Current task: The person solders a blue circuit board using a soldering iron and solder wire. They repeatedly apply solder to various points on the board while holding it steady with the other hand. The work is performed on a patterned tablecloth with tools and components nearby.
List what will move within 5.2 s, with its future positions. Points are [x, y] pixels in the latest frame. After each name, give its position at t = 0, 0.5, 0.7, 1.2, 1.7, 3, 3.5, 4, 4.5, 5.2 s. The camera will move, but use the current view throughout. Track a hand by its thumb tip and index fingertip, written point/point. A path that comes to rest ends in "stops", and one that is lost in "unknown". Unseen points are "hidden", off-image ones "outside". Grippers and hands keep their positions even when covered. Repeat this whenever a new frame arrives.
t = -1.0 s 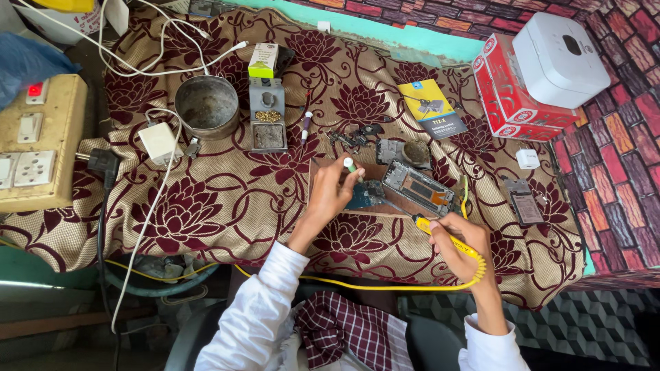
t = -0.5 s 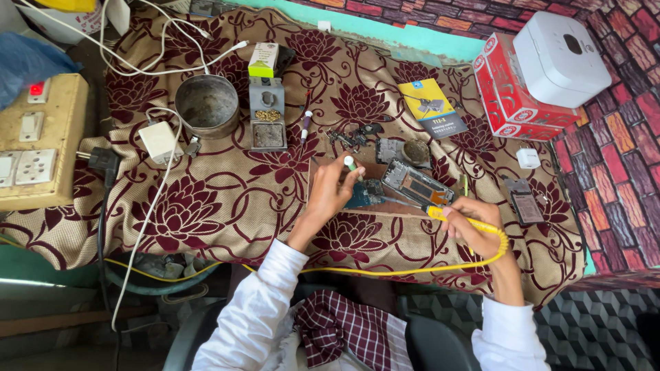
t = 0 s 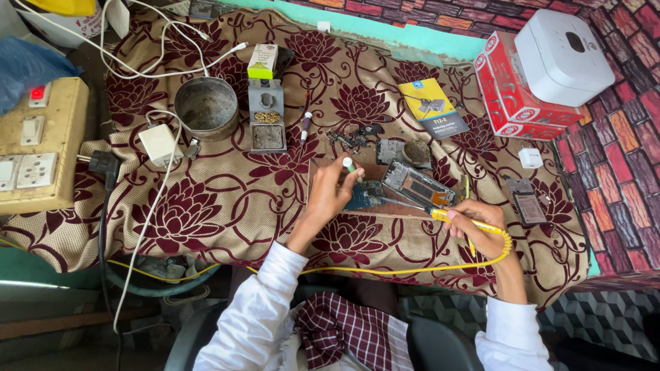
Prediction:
yellow soldering iron: [440, 214] [446, 203] [447, 202] [444, 208] [446, 206] [445, 207] [444, 209] [443, 209] stops
green screwdriver with white cap: [351, 166] [351, 166] [351, 166] [353, 166] [351, 165] [352, 166] [352, 166] [351, 166] [353, 162] [304, 166]
left hand: [360, 171]/[358, 170] [361, 170]/[358, 168] [362, 171]/[359, 167] [363, 171]/[360, 168] [361, 170]/[358, 167] [362, 170]/[360, 168] [362, 170]/[361, 167] [361, 170]/[359, 169] [367, 165]/[369, 150] [319, 168]/[325, 161]
right hand: [452, 216]/[448, 219] [458, 205]/[452, 203] [458, 200]/[454, 204] [455, 209]/[450, 206] [456, 204]/[453, 208] [456, 208]/[450, 206] [455, 209]/[450, 208] [454, 210]/[448, 208] [452, 214]/[446, 213] [451, 218]/[447, 213]

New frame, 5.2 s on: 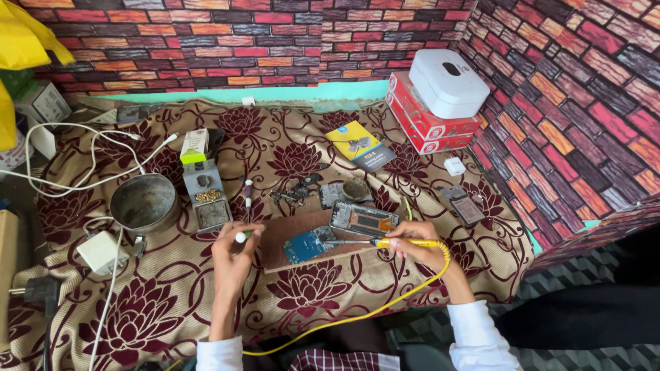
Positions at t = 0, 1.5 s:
yellow soldering iron: [385, 243] [386, 227]
left hand: [258, 235]/[262, 227] [294, 279]/[302, 265]
right hand: [393, 244]/[389, 241] [388, 233]/[388, 223]

